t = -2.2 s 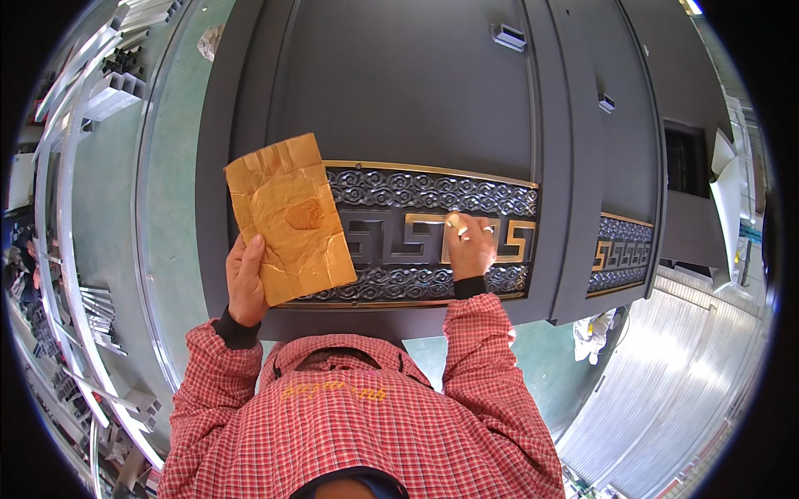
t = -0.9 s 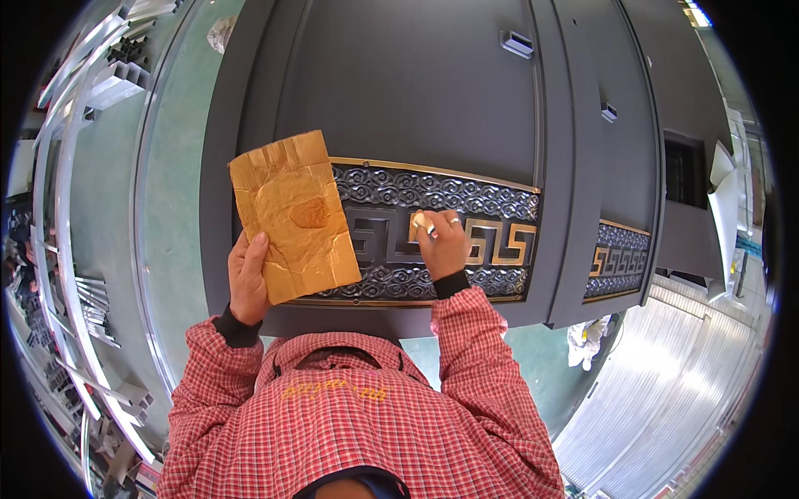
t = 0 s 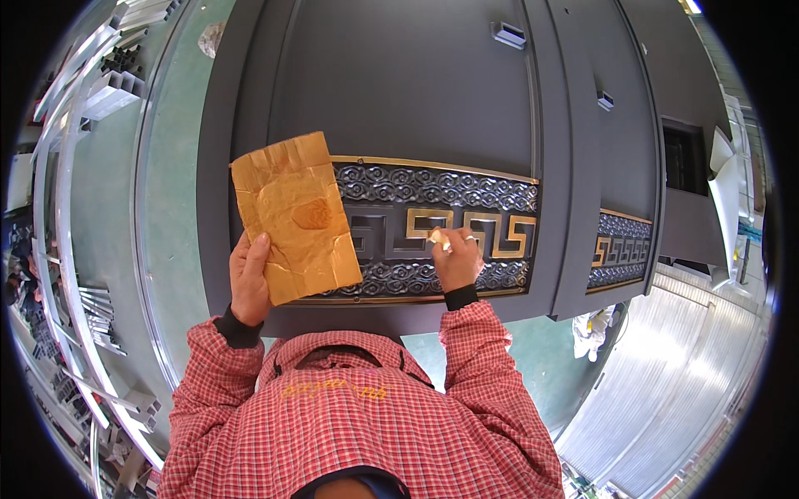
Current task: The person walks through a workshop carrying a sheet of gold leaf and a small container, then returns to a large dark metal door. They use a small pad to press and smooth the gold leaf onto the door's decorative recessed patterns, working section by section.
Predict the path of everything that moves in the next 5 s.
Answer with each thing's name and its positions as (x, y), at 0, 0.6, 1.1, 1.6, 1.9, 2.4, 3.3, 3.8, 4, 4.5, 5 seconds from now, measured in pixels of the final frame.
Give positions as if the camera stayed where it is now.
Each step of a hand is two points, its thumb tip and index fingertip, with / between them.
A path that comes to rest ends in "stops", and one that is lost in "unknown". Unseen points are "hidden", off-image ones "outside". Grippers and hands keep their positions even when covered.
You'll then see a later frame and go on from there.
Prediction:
gold-coated cardboard sheet: (297, 218) (302, 219) (301, 221) (324, 242) (331, 261) (285, 252) (266, 236) (262, 236) (257, 237) stops
small sponge dabbing pad: (439, 238) (436, 258) (434, 261) (423, 261) (375, 289) (425, 262) (442, 256) (415, 239) (402, 209) (405, 211) (401, 239)
right hand: (438, 243)/(441, 233) (435, 259)/(436, 250) (433, 265)/(436, 256) (426, 272)/(430, 255) (382, 291)/(380, 278) (423, 268)/(429, 257) (438, 260)/(444, 250) (413, 245)/(415, 233) (402, 215)/(405, 205) (404, 215)/(406, 208) (400, 244)/(404, 237)

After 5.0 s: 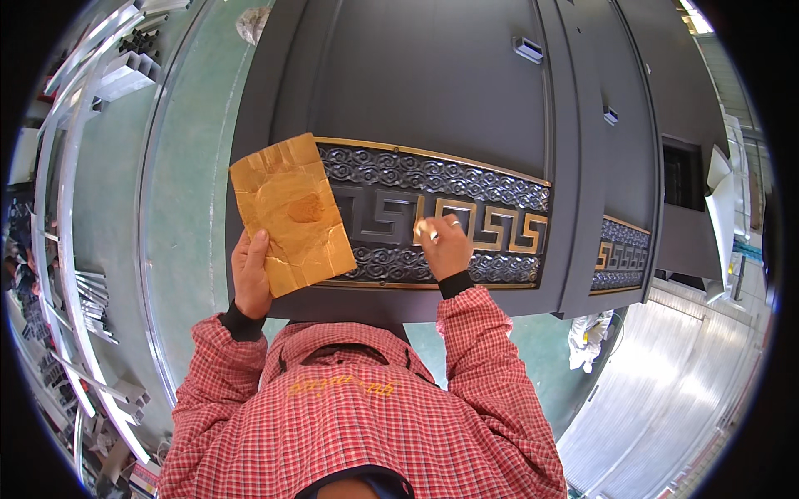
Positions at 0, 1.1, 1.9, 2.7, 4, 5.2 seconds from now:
gold-coated cardboard sheet: (292, 215) (327, 231) (250, 208) (248, 207) (253, 205) (257, 206)
small sponge dabbing pad: (426, 228) (369, 237) (429, 205) (437, 201) (401, 224) (406, 232)
left hand: (259, 233)/(273, 213) (295, 246)/(310, 228) (218, 225)/(233, 208) stops
right hand: (425, 233)/(428, 227) (379, 246)/(373, 231) (426, 208)/(428, 198) (433, 205)/(437, 196) (399, 230)/(402, 219) (406, 238)/(409, 230)

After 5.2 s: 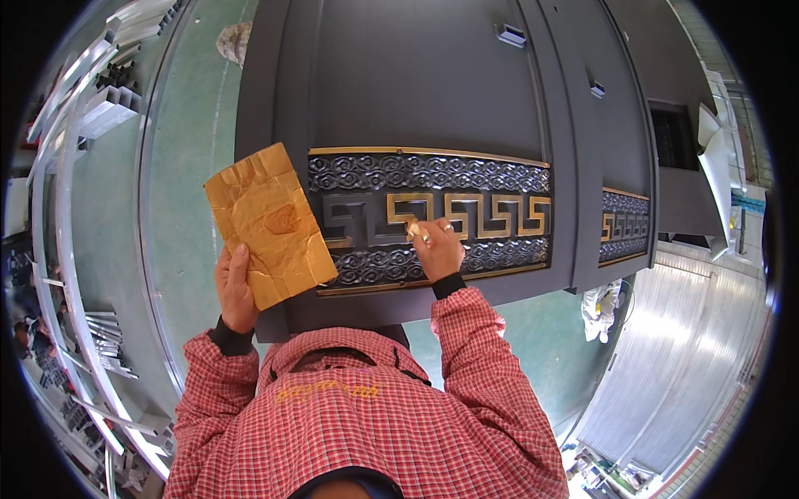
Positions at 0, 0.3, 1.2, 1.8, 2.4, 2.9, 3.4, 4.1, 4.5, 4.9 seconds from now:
gold-coated cardboard sheet: (270, 226) (270, 230) (274, 236) (292, 243) (245, 236) stops
small sponge dabbing pad: (417, 230) (387, 244) (407, 230) (332, 239) (342, 201) (340, 201) (355, 223) (362, 246) (362, 248) (350, 246)
left hand: (238, 248)/(251, 228) (238, 250)/(252, 230) (246, 256)/(257, 235) (265, 261)/(275, 241) (220, 261)/(228, 239) stops
right hand: (417, 235)/(419, 227) (386, 249)/(387, 241) (408, 238)/(410, 221) (345, 238)/(337, 227) (342, 205)/(343, 195) (340, 208)/(340, 199) (355, 227)/(351, 218) (363, 245)/(363, 239) (362, 250)/(362, 243) (351, 251)/(349, 244)

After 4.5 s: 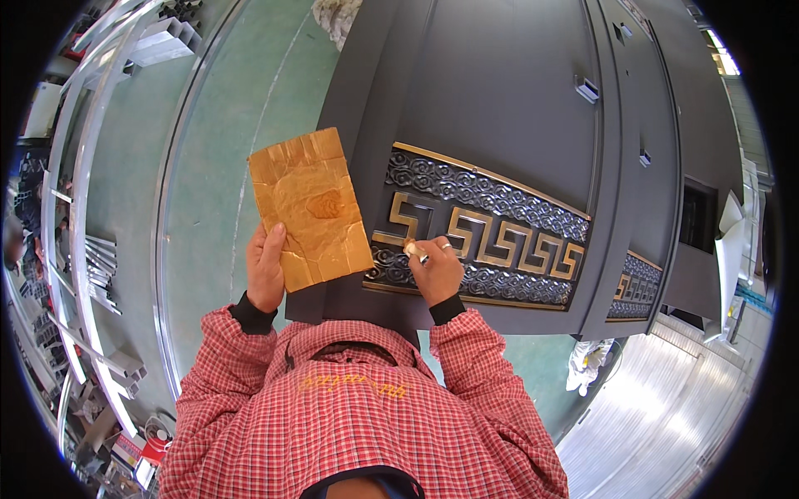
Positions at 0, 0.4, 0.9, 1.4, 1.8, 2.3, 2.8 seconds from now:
gold-coated cardboard sheet: (310, 210) (309, 208) (307, 206) (312, 204) (321, 206) (324, 207) (332, 207)
small sponge dabbing pad: (415, 251) (404, 246) (409, 201) (432, 208) (443, 210) (443, 228) (436, 243)
left hand: (276, 226)/(289, 207) (277, 225)/(290, 205) (272, 223)/(284, 202) (278, 220)/(291, 201) (287, 221)/(299, 202) (291, 222)/(303, 204) (297, 220)/(311, 203)
right hand: (414, 253)/(416, 245) (404, 251)/(404, 243) (411, 204)/(411, 195) (433, 210)/(432, 202) (443, 211)/(444, 203) (443, 227)/(446, 222) (436, 249)/(440, 242)

